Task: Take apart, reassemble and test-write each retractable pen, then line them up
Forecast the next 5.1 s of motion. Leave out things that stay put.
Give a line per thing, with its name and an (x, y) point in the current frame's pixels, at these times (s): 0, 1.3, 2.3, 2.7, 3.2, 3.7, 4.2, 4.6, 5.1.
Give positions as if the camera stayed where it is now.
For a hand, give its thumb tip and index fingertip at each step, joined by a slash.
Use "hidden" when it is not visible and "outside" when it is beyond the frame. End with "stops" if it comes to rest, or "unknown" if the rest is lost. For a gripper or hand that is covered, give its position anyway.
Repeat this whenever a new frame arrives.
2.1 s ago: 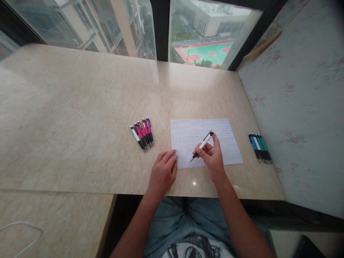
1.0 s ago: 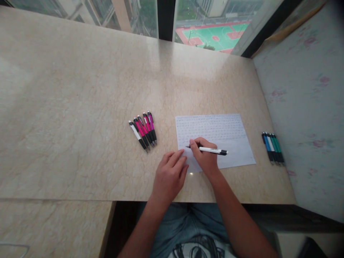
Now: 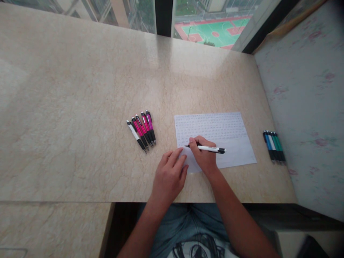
white retractable pen: (206, 148) (203, 149) (214, 142) (212, 146) (204, 147) stops
right hand: (191, 139)/(193, 150) (188, 139)/(190, 149) (213, 135)/(200, 148) (195, 138)/(193, 146) (188, 138)/(190, 148) stops

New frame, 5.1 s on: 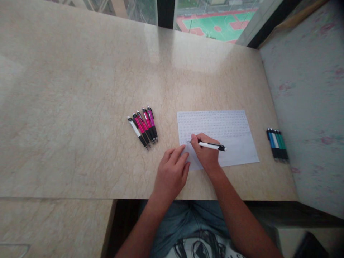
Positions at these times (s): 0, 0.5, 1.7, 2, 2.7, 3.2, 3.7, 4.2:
white retractable pen: (207, 145) (207, 145) (227, 148) (235, 153) (226, 151) (233, 152) (240, 154) (253, 150)
left hand: (187, 163)/(190, 155) (187, 163)/(190, 155) (182, 161)/(187, 154) (194, 166)/(201, 161) (198, 165)/(203, 161) (195, 164)/(201, 159) stops
right hand: (193, 135)/(194, 147) (194, 135)/(196, 147) (220, 145)/(232, 128) (230, 148)/(235, 131) (226, 150)/(217, 141) (231, 153)/(228, 148) (239, 151)/(232, 148) (252, 148)/(248, 147)

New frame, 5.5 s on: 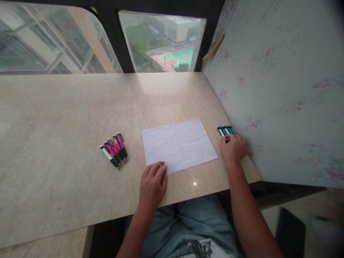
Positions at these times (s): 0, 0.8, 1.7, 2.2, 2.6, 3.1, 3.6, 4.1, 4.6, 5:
purple retractable pen (barrel): (123, 145) (123, 145) (122, 146) (126, 147) (147, 145) (152, 171) (151, 174) (150, 172) stops
left hand: (164, 173)/(168, 167) (157, 173)/(161, 168) (130, 177)/(133, 172) (134, 176)/(136, 172) (137, 175)/(139, 171) (164, 171)/(167, 168) (164, 171)/(166, 170) (162, 171)/(165, 170) stops
right hand: (225, 138)/(226, 137) (192, 157)/(190, 157) (124, 152)/(126, 150) (128, 149)/(132, 150) (159, 153)/(159, 152) (176, 165)/(174, 165) (176, 163)/(178, 176) (174, 167)/(178, 178) (174, 171)/(173, 174) (176, 167)/(176, 176)

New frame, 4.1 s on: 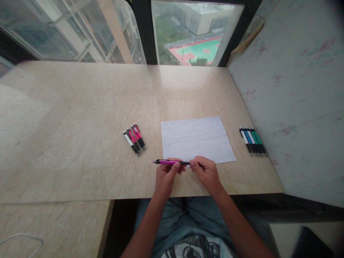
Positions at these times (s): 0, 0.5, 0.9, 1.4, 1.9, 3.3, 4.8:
left hand: (179, 163)/(181, 162) (177, 162)/(180, 162) (178, 162)/(179, 162) (180, 163)/(181, 162) (178, 162)/(179, 160) (174, 160)/(176, 159) (172, 160)/(173, 158)
right hand: (191, 161)/(193, 172) (190, 165)/(189, 167) (193, 161)/(192, 170) (191, 162)/(189, 169) (192, 163)/(188, 163) (187, 139)/(181, 134) (196, 140)/(194, 139)

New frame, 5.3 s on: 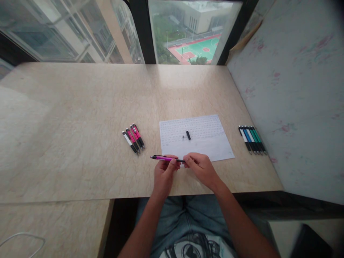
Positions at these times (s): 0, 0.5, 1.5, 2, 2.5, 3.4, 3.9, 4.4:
black pen front tube: (182, 162) (185, 160) (185, 160) (184, 159) (183, 159) (198, 141) (192, 135) (192, 135)
left hand: (175, 160)/(176, 158) (174, 159)/(174, 157) (174, 159)/(175, 157) (171, 160)/(173, 158) (171, 160)/(173, 158) (167, 158)/(169, 157) (172, 158)/(173, 155) (172, 157)/(171, 154)
right hand: (185, 156)/(185, 167) (187, 159)/(187, 168) (184, 161)/(183, 159) (185, 161)/(182, 158) (183, 160)/(182, 160) (201, 144)/(200, 142) (195, 150)/(191, 155) (197, 156)/(195, 155)

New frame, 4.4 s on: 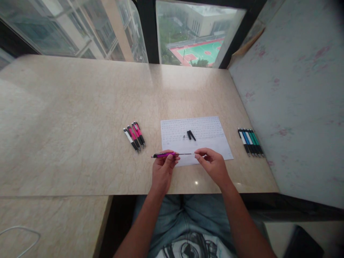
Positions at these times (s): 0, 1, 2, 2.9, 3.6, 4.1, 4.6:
purple retractable pen (barrel): (165, 155) (166, 155) (179, 154) (174, 155) (185, 157) (206, 138) (201, 137)
thin pen ink refill: (184, 154) (200, 158) (197, 139) stops
left hand: (173, 156)/(172, 153) (173, 155)/(173, 153) (187, 157)/(186, 155) (182, 157)/(182, 157) (191, 160)/(191, 159) (180, 161)/(181, 159) (182, 165)/(184, 174)
right hand: (197, 156)/(195, 155) (205, 159)/(203, 161) (189, 153)/(183, 156) (193, 147)/(189, 150) (191, 163)/(188, 160) (209, 143)/(209, 143) (199, 163)/(200, 174)

